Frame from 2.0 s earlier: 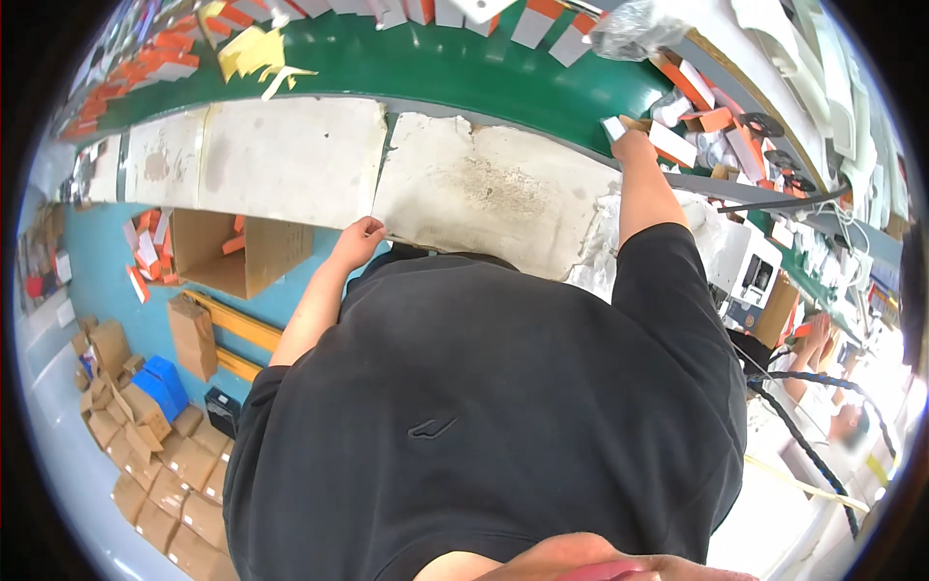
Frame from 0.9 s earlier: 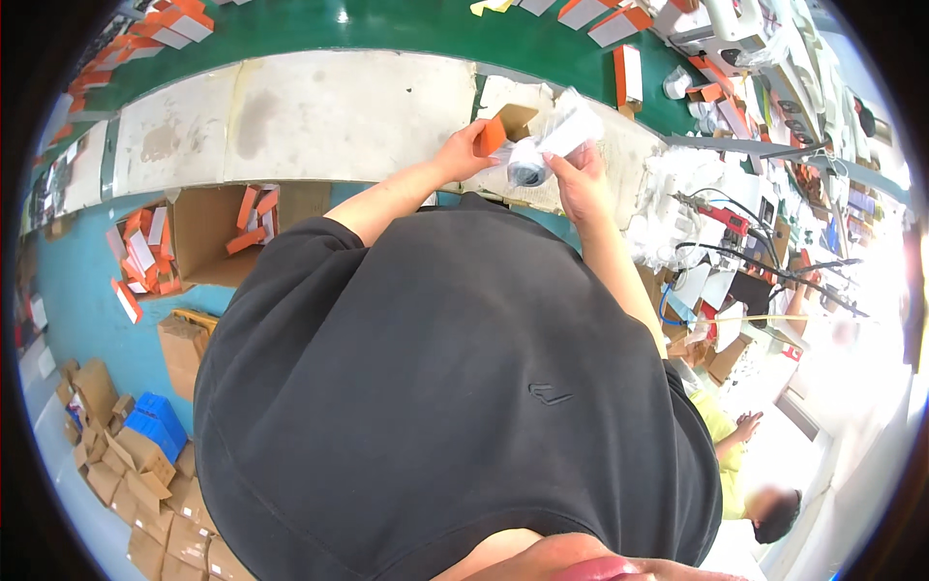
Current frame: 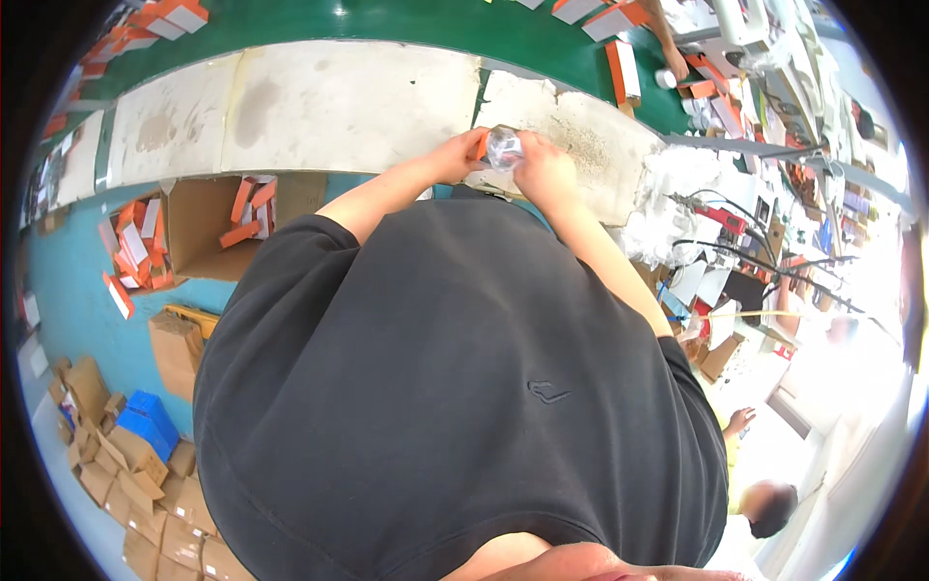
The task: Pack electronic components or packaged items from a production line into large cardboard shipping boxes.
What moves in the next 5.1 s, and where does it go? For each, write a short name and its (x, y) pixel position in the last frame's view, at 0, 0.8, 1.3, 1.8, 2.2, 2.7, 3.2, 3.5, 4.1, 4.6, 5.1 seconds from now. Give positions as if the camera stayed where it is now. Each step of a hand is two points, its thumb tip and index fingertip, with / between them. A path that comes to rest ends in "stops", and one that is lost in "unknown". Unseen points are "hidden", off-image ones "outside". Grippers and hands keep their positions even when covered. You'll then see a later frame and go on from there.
orange and white product box: (491, 147) (511, 126) (689, 60) (666, 58) (666, 45) (652, 35) stops
orange and white product box: (623, 73) (623, 73) (623, 73) (623, 73) (623, 73) (615, 57) (654, 97) (638, 126) (587, 145) (626, 102) (642, 53)
left hand: (486, 169)/(495, 144) (484, 158)/(491, 128) (582, 104)/(578, 88) (500, 165)/(493, 161) (500, 169)/(491, 164) (469, 180)/(461, 174) (560, 73)/(568, 72) (557, 63)/(602, 78) (533, 88)/(559, 106) (561, 92)/(585, 125) (419, 173)/(404, 174)
right hand: (519, 158)/(521, 142) (521, 160)/(519, 159) (670, 64)/(683, 61) (646, 51)/(676, 64) (648, 41)/(668, 45) (583, 74)/(612, 71) (635, 136)/(623, 104) (635, 176)/(617, 133) (606, 190)/(614, 153) (590, 133)/(613, 99) (652, 35)/(670, 48)

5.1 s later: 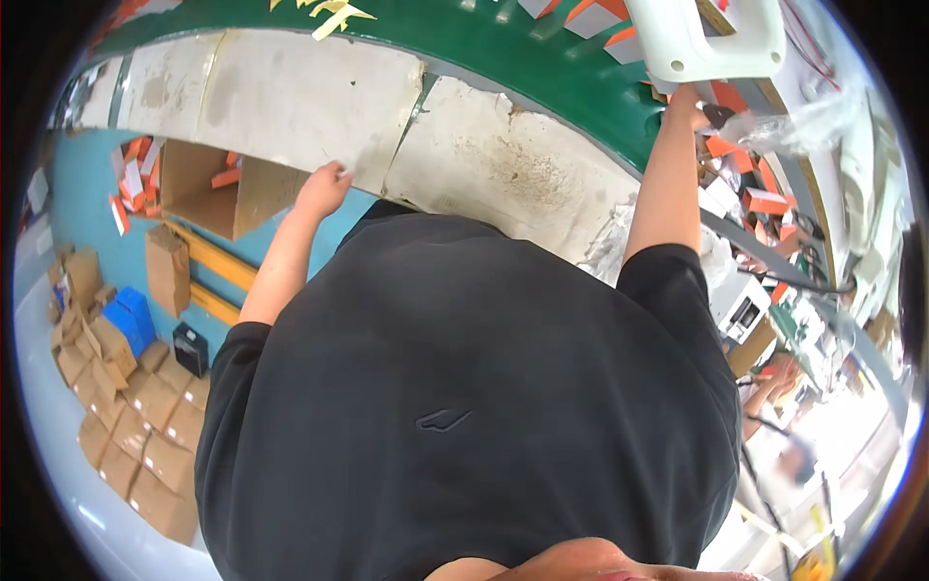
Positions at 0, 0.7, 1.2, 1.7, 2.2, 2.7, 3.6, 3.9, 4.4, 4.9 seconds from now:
orange and white product box: (612, 86) (683, 51) (647, 60) (638, 48) stops
orange and white product box: (692, 117) (692, 117) (692, 117) (715, 123) (573, 119) (401, 173) (418, 118) (413, 134) (416, 132) (422, 129)
white device in clear bag: hidden hidden hidden hidden (684, 126) (598, 96) (552, 157) (461, 181) (412, 152) (425, 138)
left hand: (350, 175)/(342, 171) (361, 248)/(359, 240) (366, 250)/(364, 245) (375, 236)/(369, 230) (541, 148)/(527, 86) (417, 196)/(382, 162) (438, 143)/(430, 104) (429, 150)/(433, 116) stops
right hand: (681, 65)/(705, 88) (668, 35)/(692, 57) (627, 58)/(672, 70) (661, 88)/(678, 82) (615, 102)/(594, 101) (607, 91)/(624, 79) (549, 196)/(558, 178) (464, 220)/(474, 187) (415, 165)/(417, 139) (430, 147)/(429, 132)

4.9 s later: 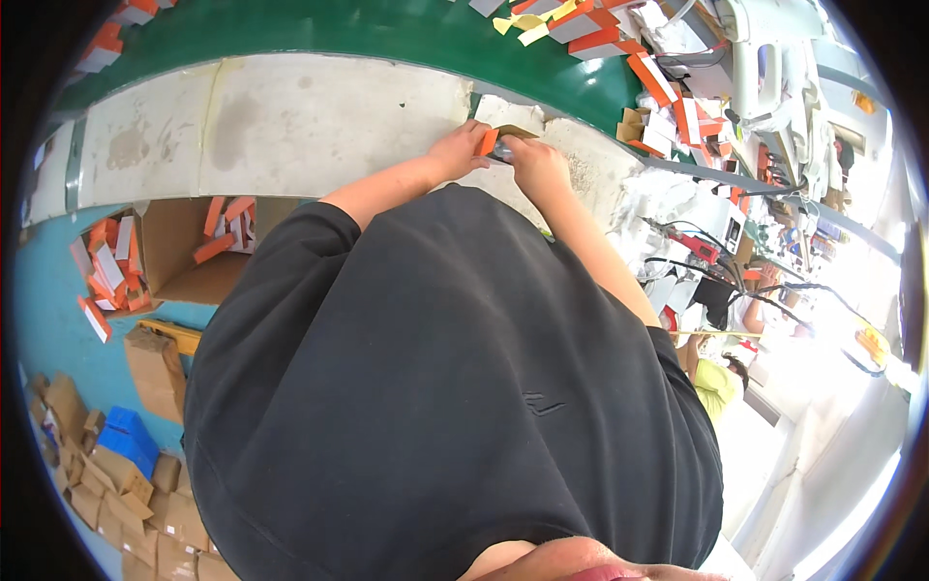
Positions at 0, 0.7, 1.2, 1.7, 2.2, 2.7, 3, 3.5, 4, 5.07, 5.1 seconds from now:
orange and white product box: (496, 142) (547, 131) (656, 98) (631, 62) stops
orange and white product box: (646, 131) (646, 131) (646, 131) (646, 131) (629, 119) (572, 132) (501, 166) (482, 188) (501, 147) (495, 155) (495, 156)
white device in clear bag: hidden hidden hidden hidden (665, 101) (665, 101) (634, 88) (615, 75) (648, 119) (538, 183) (536, 184)
left hand: (488, 164)/(490, 133) (504, 128)/(511, 121) (513, 143)/(507, 146) (419, 243)/(409, 246) (465, 198)/(455, 197) (580, 159)/(556, 129) (518, 192)/(493, 163) (491, 218)/(472, 186) (498, 170)/(488, 134) (491, 180)/(497, 146) (491, 181)/(497, 147)
right hand: (517, 155)/(511, 143) (581, 133)/(592, 121) (632, 82)/(657, 85) (603, 54)/(607, 58) (622, 121)/(629, 110) (607, 134)/(598, 125) (629, 83)/(638, 84) (602, 76)/(608, 73) (658, 122)/(663, 118) (543, 189)/(554, 171) (539, 190)/(550, 171)

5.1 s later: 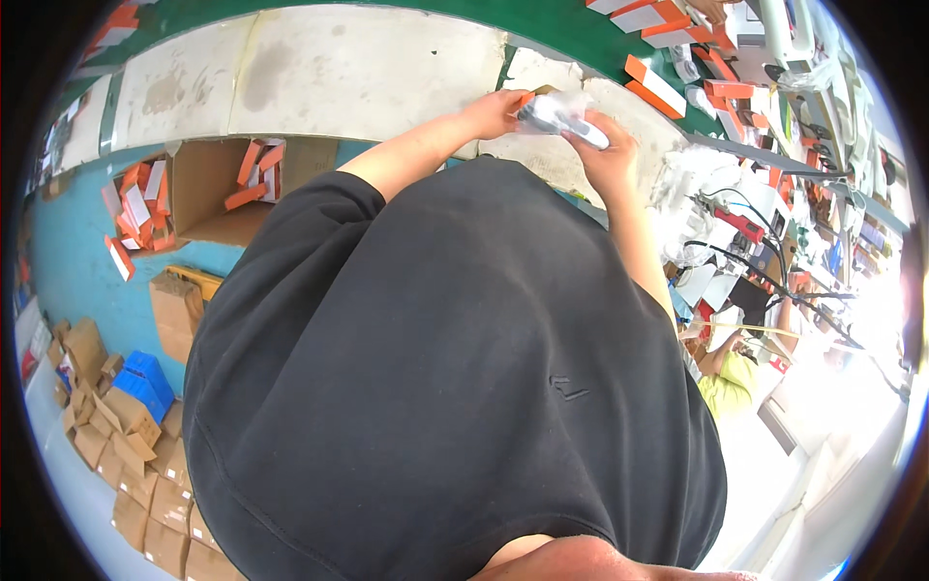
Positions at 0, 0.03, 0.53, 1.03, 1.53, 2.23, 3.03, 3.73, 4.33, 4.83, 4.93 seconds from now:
orange and white product box: (527, 106) (526, 107) (522, 111) (540, 127) stops
white device in clear bag: (562, 119) (560, 120) (552, 116) (615, 98) (647, 102) (675, 107) (701, 171) (715, 182) (720, 150) (724, 159) (724, 160)
left hand: (521, 130)/(529, 97) (521, 131)/(530, 98) (516, 129)/(527, 99) (520, 134)/(523, 111) (573, 64)/(590, 34) (649, 112)/(654, 81) (694, 145)/(679, 125) (735, 106)/(718, 139) (725, 147)/(721, 77) (729, 141)/(726, 90) (729, 134)/(723, 87)
right hand: (569, 132)/(582, 114) (566, 133)/(578, 113) (560, 129)/(562, 110) (659, 112)/(659, 103) (685, 127)/(687, 108) (701, 128)/(700, 108) (706, 163)/(717, 161) (756, 156)/(757, 146) (738, 135)/(748, 129) (736, 144)/(753, 131) (734, 152)/(753, 135)

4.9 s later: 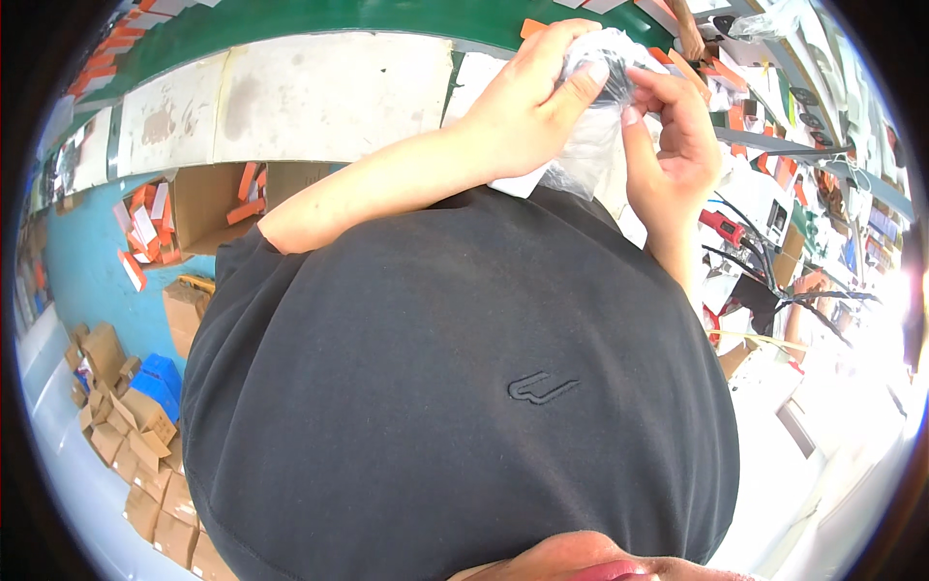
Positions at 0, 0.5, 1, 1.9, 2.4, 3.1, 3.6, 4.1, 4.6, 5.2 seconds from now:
orange and white product box: (474, 128) (474, 128) (474, 128) (474, 128) (474, 128) (470, 135) (487, 119) (473, 132) (468, 135) (521, 105)
white device in clear bag: (585, 113) (578, 119) (579, 120) (574, 68) (570, 63) (514, 119) (485, 135) (464, 141) (463, 144) hidden
left hand: (602, 82)/(592, 30) (594, 98)/(600, 42) (596, 95)/(606, 56) (570, 31)/outside (511, 44)/(526, 51) (473, 152)/(465, 96) (472, 145)/(480, 112) (465, 156)/(472, 125) (462, 157)/(471, 117) (516, 84)/(529, 87)
right hand: (625, 105)/(641, 75) (606, 115)/(623, 79) (604, 114)/(633, 77) (587, 119)/(543, 105) (615, 86)/(604, 88) (552, 133)/(571, 141) (504, 156)/(521, 146) (473, 156)/(490, 149) (468, 144)/(480, 148) (540, 96)/(539, 75)

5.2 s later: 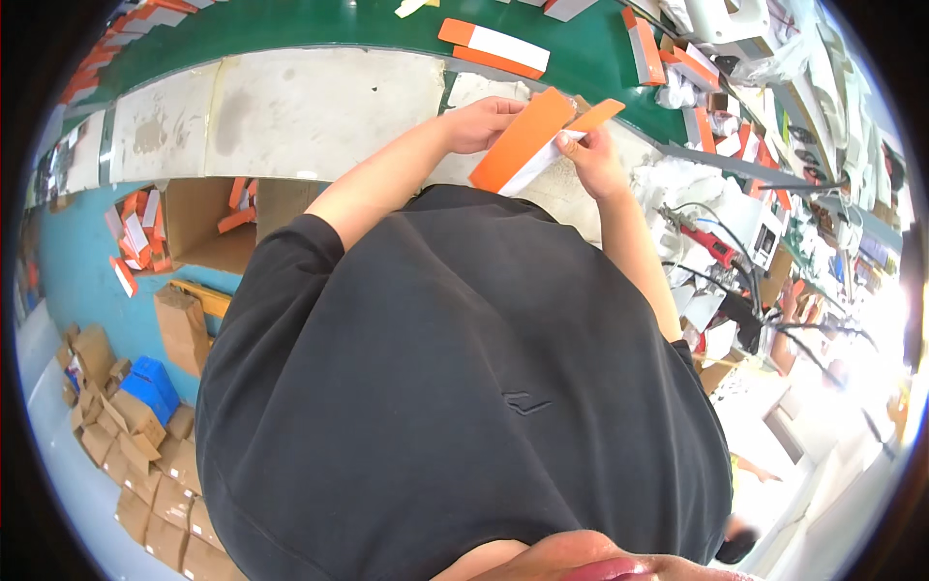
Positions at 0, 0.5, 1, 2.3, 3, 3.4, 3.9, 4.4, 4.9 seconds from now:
orange and white product box: (530, 141) (608, 24) (590, 21) (618, 31) (594, 90) (512, 122) (492, 133) stops
orange and white product box: (493, 48) (493, 48) (495, 42) (461, 145) (459, 120) (453, 105) (442, 110) (428, 163) (423, 121)
white device in clear bag: hidden hidden hidden hidden (648, 67) (648, 67) (648, 67) (663, 66) (583, 58)
left hand: (526, 119)/(537, 120) (410, 171)/(401, 175) (389, 263)/(385, 263) (463, 179)/(435, 153) (463, 143)/(441, 114) (455, 137)/(438, 110) (443, 150)/(423, 126) (432, 196)/(406, 164) (428, 145)/(405, 117)
right hand: (552, 137)/(551, 112) (598, 14)/(626, 2) (496, 69)/(518, 39) (611, 59)/(619, 61) (556, 117)/(564, 105) (522, 173)/(521, 161) (593, 76)/(594, 79) (650, 65)/(657, 71) (577, 68)/(595, 61)

